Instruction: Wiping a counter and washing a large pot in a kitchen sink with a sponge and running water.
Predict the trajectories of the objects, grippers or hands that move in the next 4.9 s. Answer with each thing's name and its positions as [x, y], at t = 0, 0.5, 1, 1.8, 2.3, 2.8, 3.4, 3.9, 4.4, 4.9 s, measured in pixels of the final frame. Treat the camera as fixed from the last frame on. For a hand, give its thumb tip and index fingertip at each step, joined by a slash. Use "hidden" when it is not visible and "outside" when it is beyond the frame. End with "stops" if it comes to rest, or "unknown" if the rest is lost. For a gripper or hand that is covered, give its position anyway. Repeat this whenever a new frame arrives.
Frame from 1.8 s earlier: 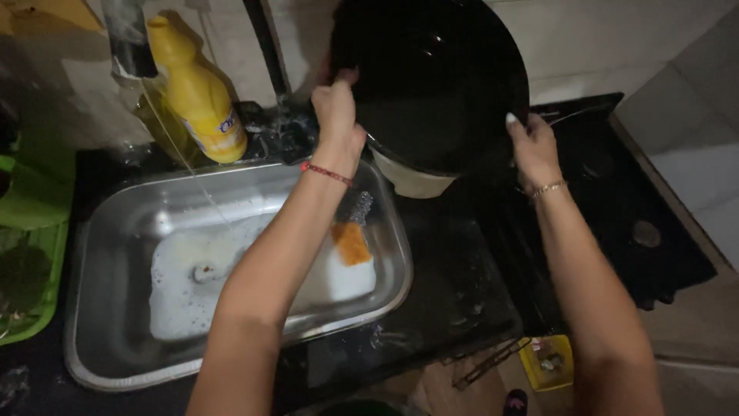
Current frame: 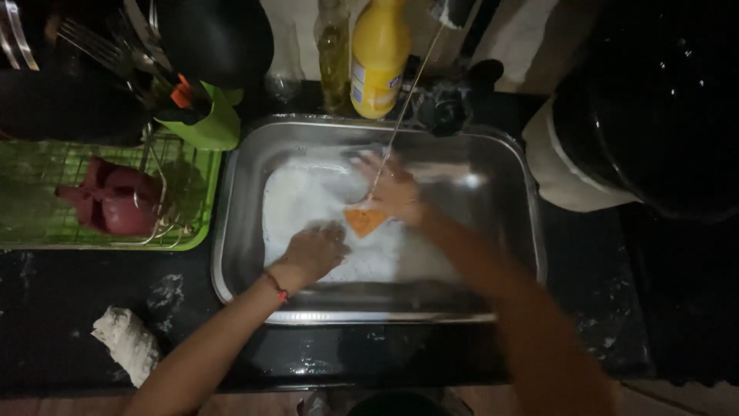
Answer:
orange and green sponge: [365, 220] [382, 209] [351, 240] [380, 195] [378, 192] [385, 192] [376, 194] [387, 196] [370, 189] [374, 201]
steel wool scourer: hidden [420, 207] [293, 135] [401, 212] [479, 268] [497, 271] [519, 275] [463, 231] [418, 197] [453, 156]
left hand: [346, 255]/[340, 242] [377, 216]/[386, 203] [353, 249]/[352, 233] [367, 178]/[377, 191] [368, 178]/[388, 183] [378, 173]/[393, 181] [366, 180]/[381, 186] [380, 167]/[387, 189] [358, 166]/[370, 174] [360, 181]/[370, 188]
right hand: [381, 208]/[375, 154] [435, 257]/[427, 222] [316, 181]/[291, 154] [372, 246]/[378, 237] [461, 278]/[490, 276] [416, 272]/[425, 304] [500, 293]/[518, 297] [311, 289]/[327, 304] [404, 227]/[408, 208] [450, 192]/[451, 159]

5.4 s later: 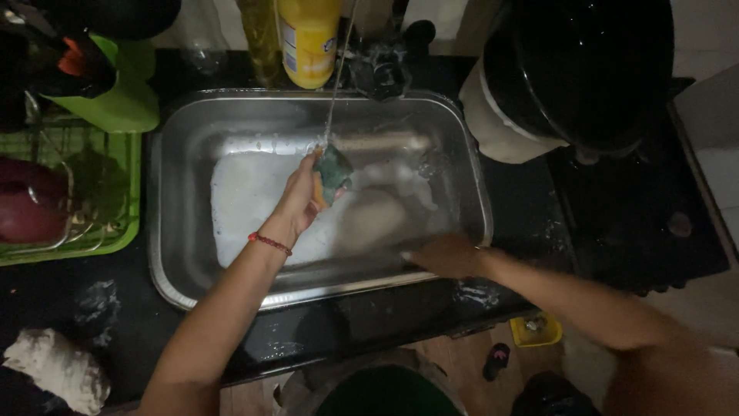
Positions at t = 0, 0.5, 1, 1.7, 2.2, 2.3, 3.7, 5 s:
orange and green sponge: [329, 173] [316, 160] [279, 138] [232, 171] hidden hidden [336, 170] [336, 170]
steel wool scourer: [402, 147] [406, 176] [327, 240] [327, 240] [327, 240] [327, 240] [314, 171] [311, 147]
left hand: [317, 148]/[330, 162] [317, 148]/[326, 161] [332, 152]/[324, 145] [300, 208]/[303, 198] [342, 185]/[347, 188] [344, 174]/[348, 176] [305, 162]/[299, 169] [308, 159]/[291, 161]
right hand: [400, 259]/[427, 273] [380, 201]/[392, 183] [351, 139]/[322, 163] [300, 134]/[294, 146] [324, 117]/[315, 138] [332, 121]/[321, 138] [319, 147]/[309, 149] [385, 117]/[381, 124]

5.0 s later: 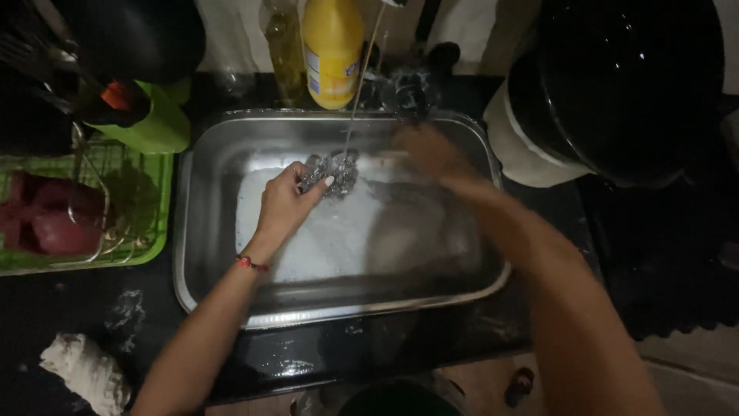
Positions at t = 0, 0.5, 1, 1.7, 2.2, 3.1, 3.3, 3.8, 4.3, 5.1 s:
orange and green sponge: [328, 245] [328, 245] [328, 245] [328, 245] [328, 245] [328, 245] [328, 245] [328, 245] [328, 245] [357, 188]
steel wool scourer: [329, 173] [340, 178] [333, 182] [338, 181] [336, 181] [344, 180] [341, 182] [337, 180] [356, 168] [373, 170]
dark translucent sponge holder: [411, 94] [411, 94] [411, 94] [413, 119] [416, 124] [450, 134] [438, 124] [407, 102] stops
left hand: [326, 185]/[310, 187] [336, 187]/[318, 190] [328, 194]/[312, 196] [336, 191]/[317, 197] [335, 188]/[315, 194] [345, 186]/[326, 189] [342, 186]/[325, 189] [331, 183]/[319, 175] [344, 188]/[331, 177] [341, 203]/[336, 203]
right hand: [406, 140]/[402, 147] [399, 163]/[399, 163] [418, 149]/[426, 147] [433, 127]/[433, 135] [424, 135]/[430, 132] [466, 139]/[475, 122] [461, 128]/[461, 132] [423, 121]/[423, 135] [345, 171]/[363, 152] [379, 183]/[378, 177]

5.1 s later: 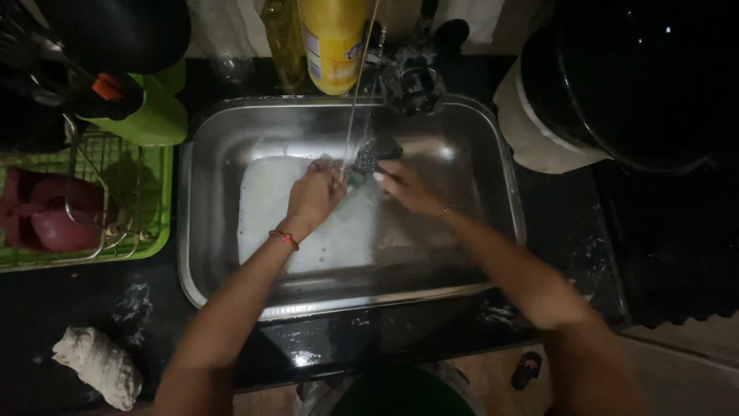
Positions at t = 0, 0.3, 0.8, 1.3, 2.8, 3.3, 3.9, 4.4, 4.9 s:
orange and green sponge: [354, 181] [348, 163] [335, 151] hidden [372, 229] stops
left hand: [343, 192]/[337, 191] [347, 174]/[342, 169] [317, 203]/[314, 199] [351, 172]/[360, 173] [250, 306]/[249, 283] [225, 272]/[231, 256] [231, 229]/[237, 215] [231, 211]/[236, 198] [217, 205]/[234, 200]
right hand: [381, 172]/[381, 164] [347, 126]/[327, 152] [328, 152]/[326, 158] [413, 173]/[419, 183] [270, 256]/[265, 238] [291, 239]/[282, 225] [300, 226]/[305, 221] [295, 224]/[293, 207] [235, 213]/[232, 210]

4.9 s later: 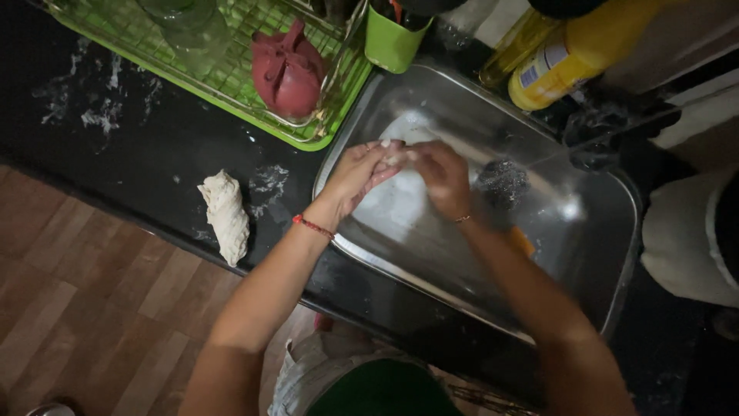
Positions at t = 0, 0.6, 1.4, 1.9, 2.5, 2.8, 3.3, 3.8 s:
steel wool scourer: [501, 183] [501, 183] [501, 183] [501, 183] [501, 183] [486, 182] hidden hidden
left hand: [393, 142]/[398, 145] [379, 129]/[388, 137] [380, 128]/[388, 137] [381, 128]/[390, 138] [382, 131]/[389, 143] [383, 132]/[390, 142] [382, 137]/[389, 148] [386, 138]/[394, 151]
right hand: [404, 157]/[402, 153] [364, 216]/[364, 204] [392, 164]/[411, 145] [388, 171]/[390, 144] [417, 206]/[426, 212] [480, 206]/[484, 184] [452, 165]/[478, 131] [416, 145]/[440, 114]

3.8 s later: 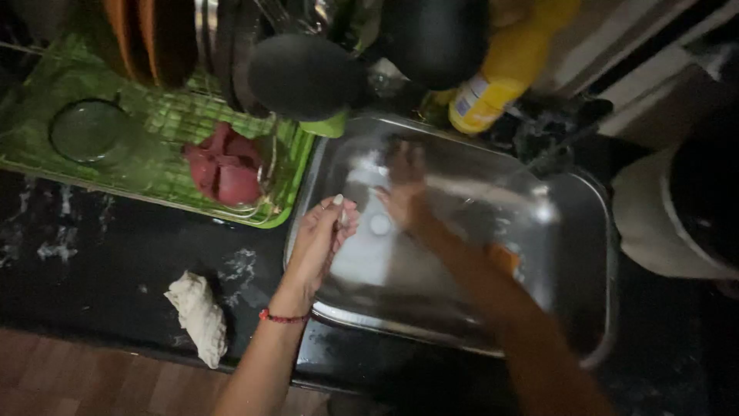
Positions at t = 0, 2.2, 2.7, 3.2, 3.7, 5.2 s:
left hand: [340, 199]/[353, 207] [314, 190]/[330, 196] [319, 188]/[336, 195] [320, 188]/[336, 195] [317, 186]/[333, 194] [330, 191]/[343, 201]
right hand: [378, 188]/[392, 155] [340, 192]/[336, 171] [337, 282]/[320, 253] [354, 284]/[339, 274] [330, 252]/[307, 256] [428, 260]/[424, 223]

